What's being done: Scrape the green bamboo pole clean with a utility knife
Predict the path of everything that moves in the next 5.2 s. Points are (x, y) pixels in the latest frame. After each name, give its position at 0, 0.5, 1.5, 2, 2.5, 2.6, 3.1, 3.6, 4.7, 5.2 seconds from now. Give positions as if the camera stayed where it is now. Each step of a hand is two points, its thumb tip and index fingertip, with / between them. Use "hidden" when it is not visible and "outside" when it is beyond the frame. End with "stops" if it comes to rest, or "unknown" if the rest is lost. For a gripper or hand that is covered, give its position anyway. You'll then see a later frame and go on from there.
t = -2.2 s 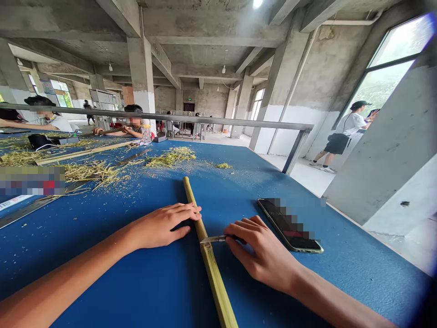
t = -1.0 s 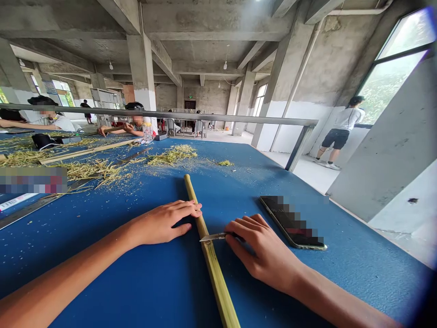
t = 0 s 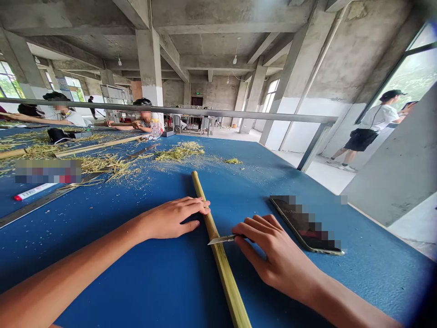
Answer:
green bamboo pole: (216, 243) (216, 243) (216, 246) (213, 247) (213, 249) (213, 248) (210, 250) stops
metal utility knife: (228, 238) (227, 237) (228, 242) (225, 236) (231, 251) (228, 247) (220, 241) (223, 260) (221, 245) (220, 245)
left hand: (198, 224)/(208, 217) (198, 224)/(208, 217) (198, 224)/(208, 218) (198, 221)/(205, 217) (198, 220)/(205, 219) (198, 220)/(203, 220) (197, 217)/(200, 220) (197, 219)/(197, 223) stops
right hand: (236, 239)/(235, 245) (235, 238)/(233, 242) (234, 242)/(237, 252) (236, 237)/(229, 238) (238, 246)/(237, 256) (238, 245)/(235, 253) (234, 245)/(225, 244) (234, 259)/(232, 267) (235, 245)/(225, 248) (233, 248)/(223, 248)

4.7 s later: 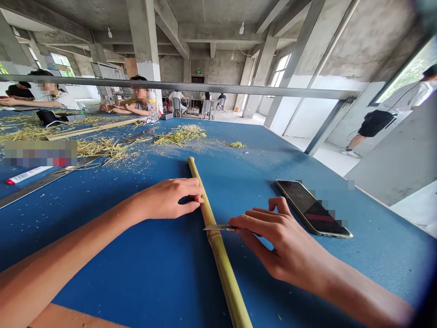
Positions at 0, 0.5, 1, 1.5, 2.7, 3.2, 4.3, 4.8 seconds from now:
green bamboo pole: (214, 234) (213, 234) (213, 234) (220, 234) (222, 235) (225, 236) (222, 230) (224, 235)
metal utility knife: (225, 228) (223, 227) (223, 228) (228, 227) (232, 218) (232, 235) (231, 229) (228, 228)
left hand: (198, 203)/(199, 207) (198, 204)/(197, 207) (197, 203)/(199, 208) (201, 205)/(208, 206) (203, 205)/(211, 206) (202, 207)/(216, 204) (209, 214)/(221, 215) (204, 217)/(220, 233)
right hand: (240, 228)/(229, 231) (237, 231)/(226, 231) (239, 232)/(229, 235) (245, 229)/(235, 232) (249, 222)/(241, 225) (243, 235)/(243, 242) (238, 229)/(239, 236) (239, 231)/(239, 240)

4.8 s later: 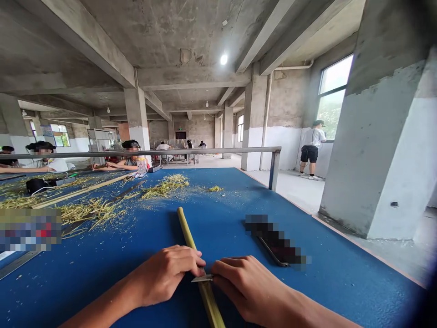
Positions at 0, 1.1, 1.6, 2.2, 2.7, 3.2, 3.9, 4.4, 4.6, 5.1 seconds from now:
metal utility knife: (208, 277) (213, 284) (213, 282) (209, 272) (203, 277) (208, 268) (203, 274) (201, 273) (203, 275) (205, 275)
left hand: (187, 269)/(201, 283) (215, 302)/(203, 283) (218, 298)/(199, 282) (216, 292)/(192, 274) (196, 292)/(198, 281) (198, 271)/(194, 277) (197, 266)/(191, 280) (198, 266)/(191, 280) stops
right hand: (217, 277)/(219, 288) (225, 307)/(218, 299) (214, 291)/(226, 301) (213, 275)/(222, 288) (210, 276)/(216, 289) (205, 267)/(210, 277) (206, 273)/(203, 281) (207, 273)/(206, 282) (208, 273)/(206, 282) (211, 273)/(216, 286)

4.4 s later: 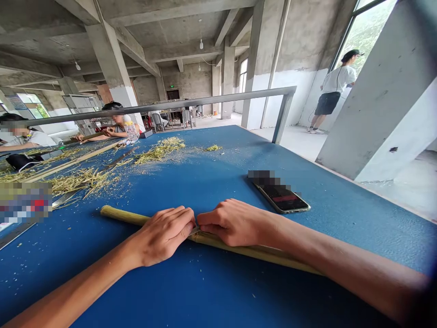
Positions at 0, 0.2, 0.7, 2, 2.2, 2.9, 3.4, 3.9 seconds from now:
left hand: (193, 223)/(187, 234) (193, 223)/(191, 232) (196, 224)/(189, 232) (185, 212)/(171, 222) (183, 213)/(170, 222) (185, 213)/(171, 224) stops
right hand: (204, 227)/(203, 234) (205, 228)/(203, 235) (208, 227)/(213, 237) (206, 228)/(213, 236) (207, 230)/(216, 239) (206, 227)/(214, 236) stops

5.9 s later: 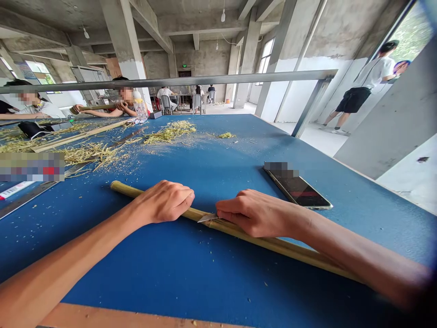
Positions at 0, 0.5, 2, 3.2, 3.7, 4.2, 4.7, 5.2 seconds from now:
right hand: (222, 215)/(237, 223) (215, 213)/(228, 222) (214, 204)/(223, 214) (217, 208)/(232, 219) (217, 211)/(230, 221) (224, 214)/(238, 225) (220, 211)/(234, 220) (226, 212)/(232, 219)

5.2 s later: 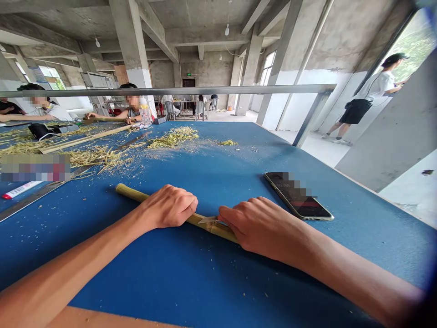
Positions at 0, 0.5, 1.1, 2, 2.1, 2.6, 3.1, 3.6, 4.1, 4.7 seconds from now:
green bamboo pole: (210, 225) (210, 227) (210, 226) (210, 227) (210, 227) (210, 227) (210, 227) (209, 226) (193, 224) (182, 224)
metal utility knife: (214, 219) (216, 222) (214, 218) (215, 223) (215, 223) (210, 222) (211, 223) (218, 214) (211, 226) (183, 220)
left hand: (195, 202)/(182, 211) (194, 200)/(180, 209) (195, 201)/(181, 211) (194, 201)/(181, 209) (195, 201)/(181, 209) (195, 203)/(181, 210) (195, 202)/(181, 210) (194, 202)/(182, 211) (177, 198)/(163, 207) (170, 201)/(161, 210)
right hand: (228, 219)/(234, 226) (225, 222)/(237, 232) (222, 216)/(227, 225) (218, 219)/(232, 231) (218, 219)/(233, 231) (214, 220)/(227, 231) (215, 219)/(228, 232) (224, 216)/(240, 227) (214, 224)/(230, 235) (189, 215)/(200, 226)

